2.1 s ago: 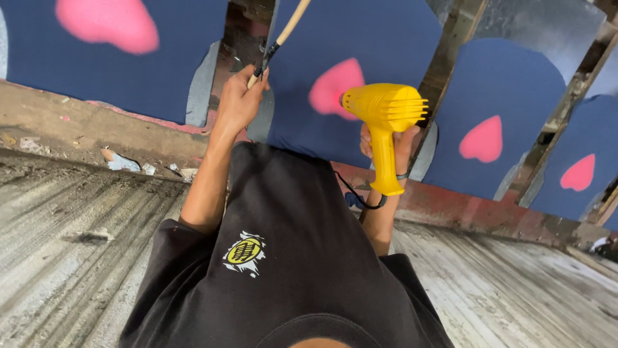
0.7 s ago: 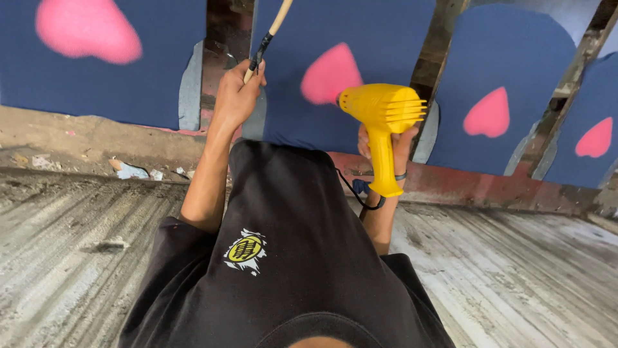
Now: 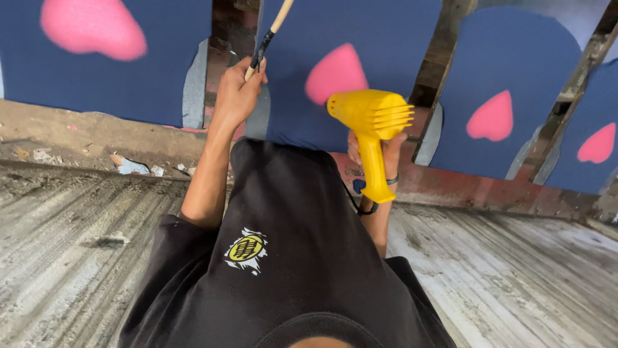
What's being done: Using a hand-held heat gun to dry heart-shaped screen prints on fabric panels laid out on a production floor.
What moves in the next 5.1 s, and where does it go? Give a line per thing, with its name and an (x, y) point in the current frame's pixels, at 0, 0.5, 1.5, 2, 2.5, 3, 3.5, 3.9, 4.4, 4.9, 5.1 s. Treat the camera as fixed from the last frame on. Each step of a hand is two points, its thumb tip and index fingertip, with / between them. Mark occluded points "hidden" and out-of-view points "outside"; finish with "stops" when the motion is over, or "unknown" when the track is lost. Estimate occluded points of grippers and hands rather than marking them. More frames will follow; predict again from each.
yellow heat gun: (371, 116) (369, 72) (388, 123) (203, 16) outside outside outside outside outside outside outside
beige power cable with black tape: (267, 41) (262, 40) (207, 92) outside outside outside outside outside outside outside outside
left hand: (264, 62)/(260, 86) (259, 65)/(256, 87) (215, 106)/(226, 126) outside outside outside outside outside outside outside outside
right hand: (405, 136)/(355, 142) (406, 90)/(351, 82) (423, 146)/(376, 118) (262, 58)/(191, 6) outside outside outside (120, 6)/(77, 7) outside (104, 21)/(65, 15) outside

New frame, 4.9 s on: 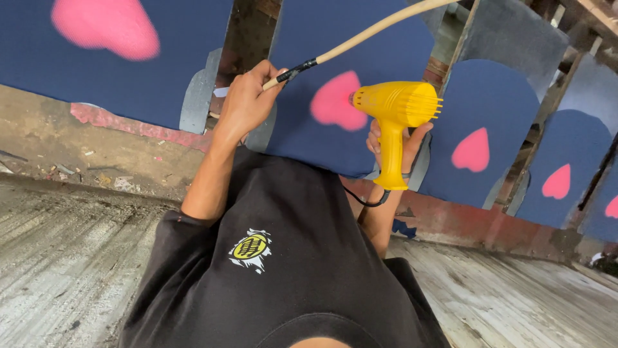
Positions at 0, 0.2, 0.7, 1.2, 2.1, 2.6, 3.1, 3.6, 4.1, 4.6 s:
yellow heat gun: (395, 106) (372, 97) (394, 114) (379, 115) (403, 139) (360, 126) (387, 139) (407, 113) (388, 91) (376, 120)
beige power cable with black tape: (299, 69) (295, 71) (295, 75) (293, 83) (299, 91) (293, 96) (301, 92) (297, 85) (301, 91) (305, 101)
left hand: (285, 76)/(271, 92) (281, 77)/(266, 95) (280, 82)/(266, 99) (279, 89)/(266, 107) (286, 96)/(271, 113) (278, 99)/(265, 118) (288, 97)/(272, 113) (282, 90)/(274, 108) (285, 93)/(277, 112) (290, 109)/(281, 122)
right hand: (430, 126)/(379, 113) (410, 115)/(358, 103) (430, 134)/(378, 118) (416, 134)/(363, 127) (438, 161)/(390, 148) (397, 144)/(346, 138) (421, 161)/(372, 152) (442, 135)/(402, 108) (429, 109)/(379, 84) (415, 136)/(365, 134)

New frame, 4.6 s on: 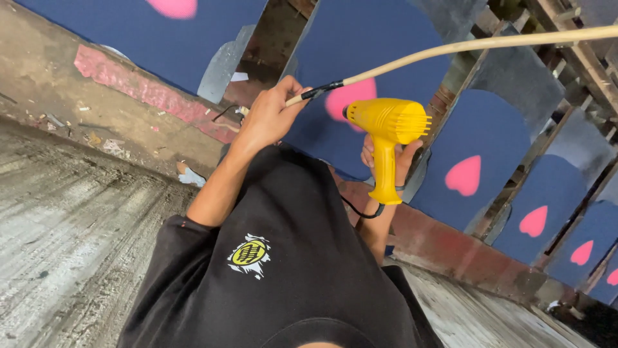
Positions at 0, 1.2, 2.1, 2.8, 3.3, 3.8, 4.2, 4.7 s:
yellow heat gun: (386, 122) outside outside outside outside outside outside outside
beige power cable with black tape: (324, 89) outside outside outside outside outside outside outside
left hand: (309, 93)/(297, 104) outside outside outside outside outside outside outside
right hand: (420, 143)/(373, 133) outside outside outside outside outside outside outside

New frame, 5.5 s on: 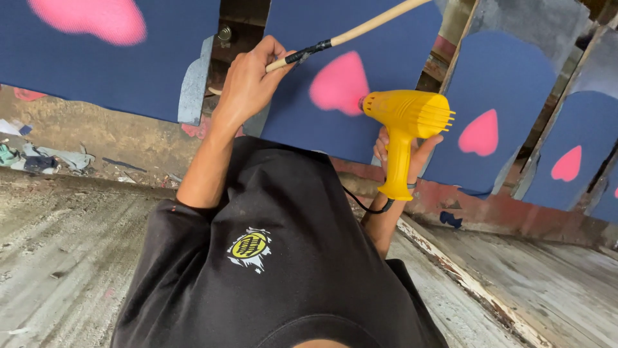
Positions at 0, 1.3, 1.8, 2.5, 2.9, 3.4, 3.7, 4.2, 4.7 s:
yellow heat gun: (405, 115) (405, 121) (406, 81) (369, 95) (399, 116) (402, 76) (301, 63) outside outside
beige power cable with black tape: (310, 50) (314, 49) (307, 36) (314, 49) (315, 58) (300, 71) outside outside outside
left hand: (295, 58)/(277, 69) (299, 58)/(282, 68) (292, 42)/(276, 56) (296, 60)/(281, 67) (301, 65)/(282, 73) (238, 114)/(222, 116) (13, 12)/outside outside outside
right hand: (441, 140)/(389, 127) (443, 148)/(390, 141) (445, 103)/(389, 94) (412, 115)/(356, 110) (439, 140)/(383, 132) (444, 97)/(393, 73) (361, 90)/(325, 106) outside outside

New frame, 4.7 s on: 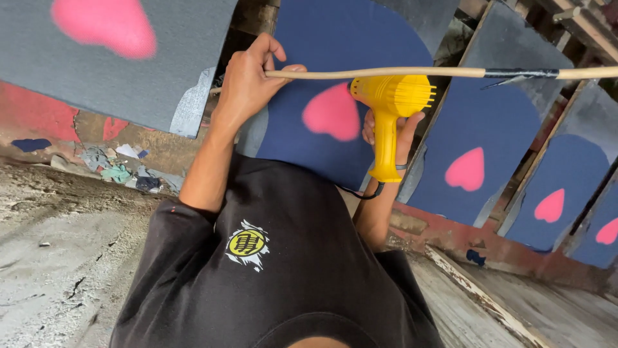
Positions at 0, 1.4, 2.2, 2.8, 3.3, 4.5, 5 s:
yellow heat gun: (390, 97) (367, 110) (395, 136) (350, 120) (394, 146) (388, 151) (365, 142)
beige power cable with black tape: (519, 73) (520, 76) (520, 84) (511, 94) (520, 94) (519, 112) (516, 114)
left hand: (304, 69)/(278, 65) (308, 81)/(283, 76) (314, 87)/(289, 81) (305, 93)/(279, 85) (313, 97)/(288, 89) (316, 114)/(294, 105) (311, 113)/(286, 104)
right hand: (424, 115)/(371, 121) (404, 129)/(353, 131) (427, 162)/(379, 147) (386, 142)/(338, 149) (428, 172)/(378, 161) (422, 176)/(370, 167) (402, 166)/(351, 167)

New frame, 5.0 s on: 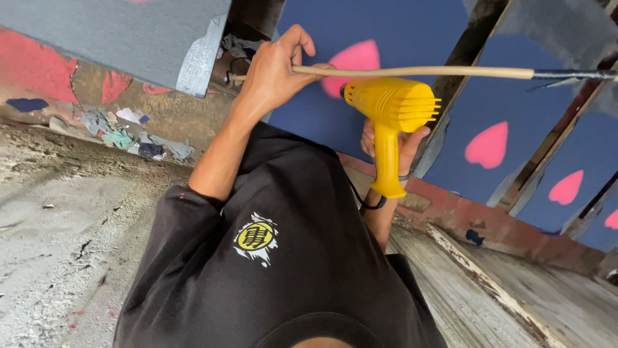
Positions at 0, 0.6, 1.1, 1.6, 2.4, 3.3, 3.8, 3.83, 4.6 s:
yellow heat gun: (389, 105) (397, 115) (428, 72) (386, 78) outside outside outside outside outside
beige power cable with black tape: (572, 73) (572, 76) (571, 87) (556, 133) outside outside outside outside outside
left hand: (332, 70)/(306, 58) (335, 71)/(307, 59) (335, 86)/(305, 71) (285, 121)/(265, 97) outside outside outside outside outside
right hand: (429, 133)/(371, 134) (434, 144)/(378, 142) (468, 98)/(408, 90) (430, 100)/(376, 76) outside outside outside outside outside

